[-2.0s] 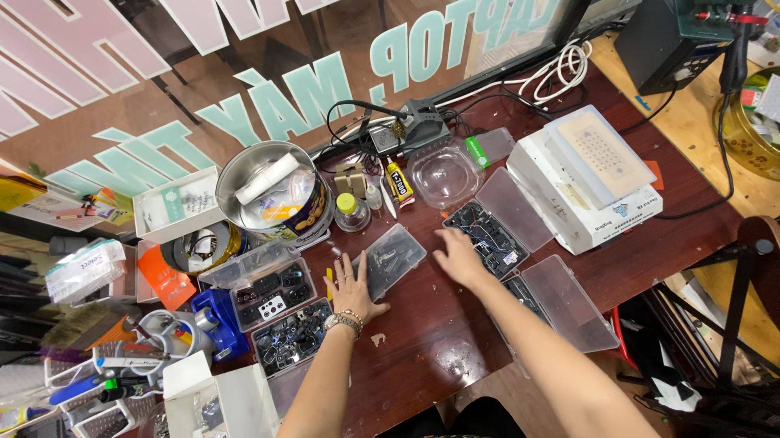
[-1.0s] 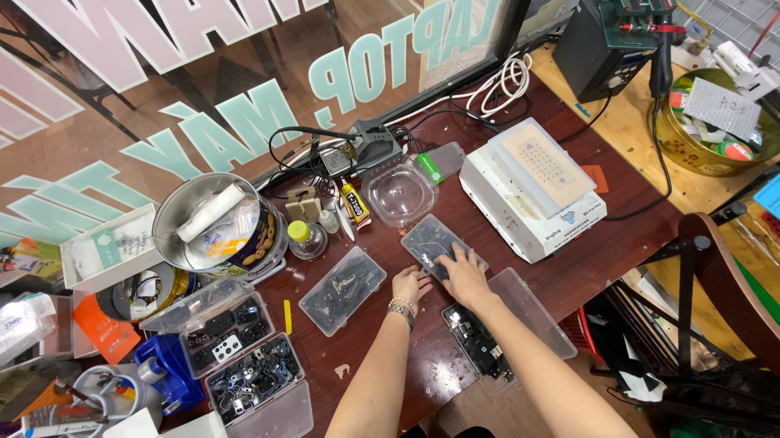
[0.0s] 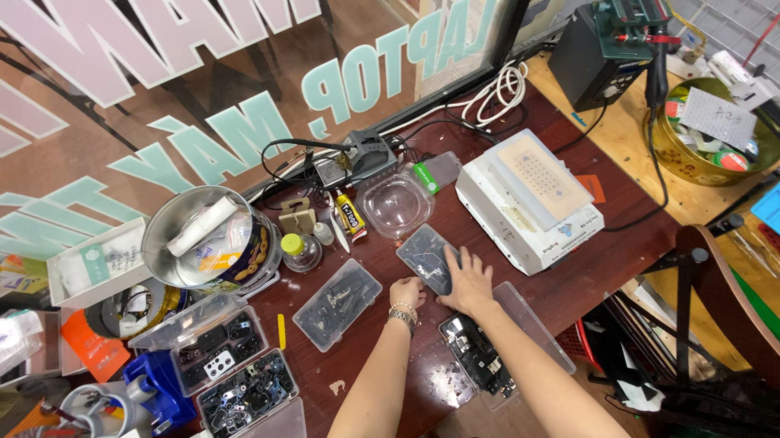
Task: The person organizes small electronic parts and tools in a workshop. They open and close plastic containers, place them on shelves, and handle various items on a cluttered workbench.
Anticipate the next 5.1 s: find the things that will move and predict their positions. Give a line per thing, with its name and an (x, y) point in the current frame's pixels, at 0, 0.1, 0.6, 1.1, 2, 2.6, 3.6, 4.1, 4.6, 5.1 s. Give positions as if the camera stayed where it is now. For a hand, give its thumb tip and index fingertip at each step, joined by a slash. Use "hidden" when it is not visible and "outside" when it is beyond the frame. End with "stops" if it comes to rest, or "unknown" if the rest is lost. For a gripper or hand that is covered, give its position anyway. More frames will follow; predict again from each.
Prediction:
clear plastic parts box with thin cables: (433, 259) (432, 259) (409, 270) (341, 291) (333, 301) (333, 301) (333, 301) (333, 301) hidden hidden
clear plastic parts box with black and silver parts: (475, 355) (475, 355) (475, 355) (475, 355) (491, 356) (464, 311) (460, 316) (468, 312) (346, 286) (339, 293)
left hand: (416, 279)/(419, 281) (414, 276)/(413, 275) (382, 267)/(377, 262) (326, 317)/(312, 317) (444, 313)/(436, 310) (423, 295)/(415, 284) (418, 313)/(465, 275) (442, 314)/(431, 266) (334, 301)/(318, 289) (326, 304)/(329, 307)
right hand: (439, 304)/(449, 244) (439, 303)/(450, 242) (433, 305)/(427, 240) (372, 280)/(377, 249) (525, 314)/(516, 302) (456, 340)/(450, 304) (461, 356)/(469, 297) (495, 312)/(522, 303) (387, 254)/(389, 227) (371, 266)/(380, 255)

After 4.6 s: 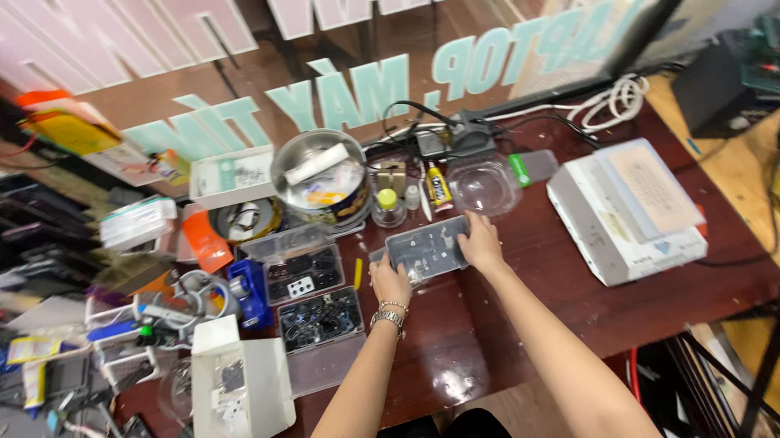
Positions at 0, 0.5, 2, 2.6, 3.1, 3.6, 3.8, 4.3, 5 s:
clear plastic parts box with black and silver parts: (429, 249) (411, 258) (468, 248) stops
clear plastic parts box with black and blue parts: (321, 320) (321, 320) (348, 308) (359, 303) (354, 303) (346, 300) stops
left hand: (401, 266)/(388, 252) (387, 270)/(387, 275) (326, 316)/(309, 323) (312, 311)/(318, 307) (314, 314)/(320, 314) (302, 303)/(303, 298) (321, 309)/(303, 300) (331, 313)/(321, 310) (355, 344)/(313, 298)
right hand: (461, 236)/(468, 211) (440, 245)/(449, 239) (383, 293)/(381, 274) (384, 267)/(396, 271) (382, 287)/(402, 277) (379, 249)/(387, 267) (371, 259)/(376, 264) (365, 280)/(349, 250) (380, 298)/(345, 264)

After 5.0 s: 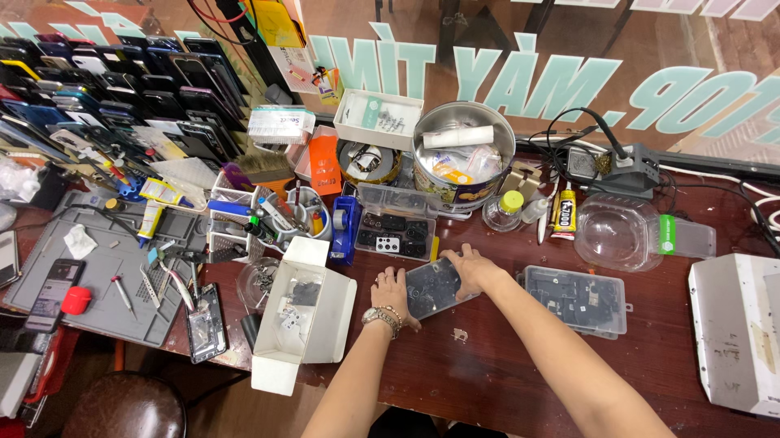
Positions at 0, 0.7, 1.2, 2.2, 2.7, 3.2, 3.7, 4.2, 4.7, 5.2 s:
clear plastic parts box with black and blue parts: (434, 287) (436, 286) (495, 280) (573, 313) stops
clear plastic parts box with white camera cover: (395, 235) (395, 235) (395, 235) (398, 238) (397, 248) (407, 249) (411, 249) (413, 254) (452, 245) (580, 303)
left hand: (417, 331)/(398, 269) (420, 330)/(399, 273) (473, 326)/(454, 260) (403, 264)/(399, 250) (388, 288)/(396, 270) (396, 279)/(393, 234) (400, 280)/(406, 224) (415, 272)/(392, 225) (413, 237)/(408, 229) (534, 275)/(538, 259)
right hand: (462, 303)/(442, 253) (455, 298)/(457, 246) (524, 270)/(532, 259) (476, 258)/(480, 239) (421, 224)/(413, 213) (430, 283)/(421, 261) (426, 283)/(418, 262) (438, 266)/(453, 246) (491, 258)/(503, 251) (632, 342)/(648, 334)

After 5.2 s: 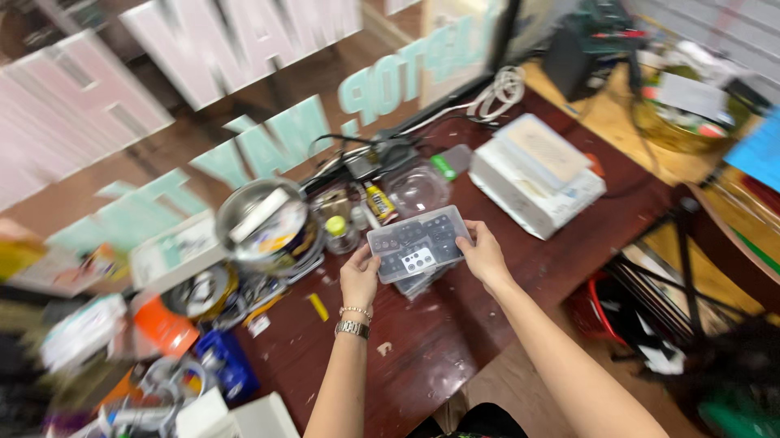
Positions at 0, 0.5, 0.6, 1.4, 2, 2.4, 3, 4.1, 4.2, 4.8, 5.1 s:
clear plastic parts box with white camera cover: (419, 243) (585, 268) (627, 287) outside outside outside hidden hidden hidden hidden hidden
left hand: (378, 256)/(372, 243) (511, 258)/(511, 242) (548, 266)/(548, 250) outside outside outside outside unknown
right hand: (458, 237)/(462, 224) (626, 285)/(637, 273) (670, 307)/(682, 297) outside outside outside unknown

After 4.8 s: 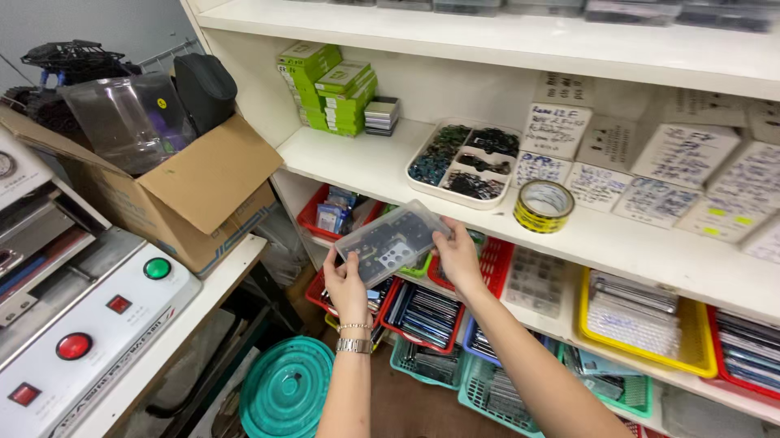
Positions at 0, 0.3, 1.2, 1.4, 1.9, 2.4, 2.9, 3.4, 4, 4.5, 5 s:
clear plastic parts box with white camera cover: (391, 242) (360, 196) (375, 173) (378, 157) (385, 152) (384, 147) (386, 143) (409, 143) (409, 143) hidden hidden
left hand: (354, 255)/(336, 247) (329, 209)/(311, 208) (360, 193)/(344, 181) (361, 183)/(350, 168) (367, 179)/(359, 162) (367, 182)/(357, 169) (360, 171)/(358, 154) (350, 194)/(352, 189) (314, 290)/(314, 282) outside unknown
right hand: (435, 235)/(442, 219) (392, 188)/(410, 170) (368, 200)/(377, 173) (372, 185)/(379, 164) (377, 177)/(381, 163) (371, 180)/(374, 165) (370, 175)/(371, 160) (361, 188)/(357, 185) (330, 288)/(320, 282) outside unknown

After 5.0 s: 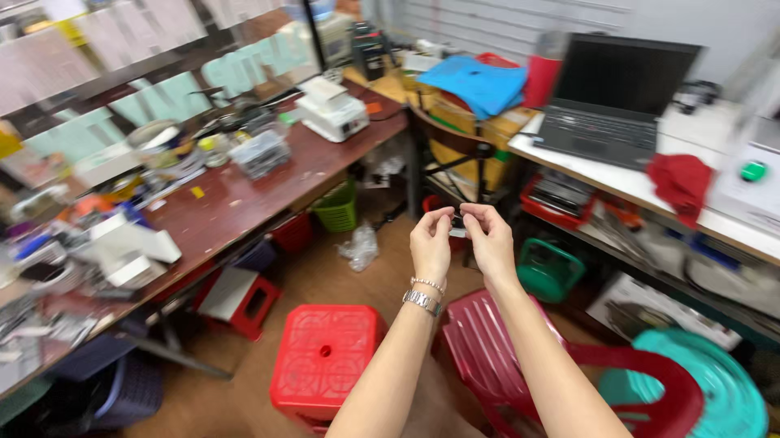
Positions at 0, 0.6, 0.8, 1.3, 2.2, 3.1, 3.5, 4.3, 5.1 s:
clear plastic parts box with black and silver parts: hidden hidden hidden hidden hidden hidden hidden (275, 162) (309, 119)
clear plastic parts box with black and blue parts: (261, 152) (261, 152) (261, 152) (261, 152) (261, 152) (261, 152) (261, 146) (273, 157) (324, 114)
left hand: (446, 214)/(453, 208) (303, 208)/(306, 204) (293, 210)/(297, 205) (296, 183)/(299, 181) (309, 122)/(312, 120) (284, 131)/(287, 130) (255, 148)/(242, 152) (246, 155)/(235, 163) (294, 105)/(303, 109)
right hand: (467, 216)/(463, 206) (315, 202)/(311, 197) (305, 203)/(300, 199) (309, 175)/(304, 173) (318, 119)/(315, 117) (293, 123)/(291, 122) (277, 134)/(278, 135) (286, 136)/(290, 136) (323, 107)/(327, 109)

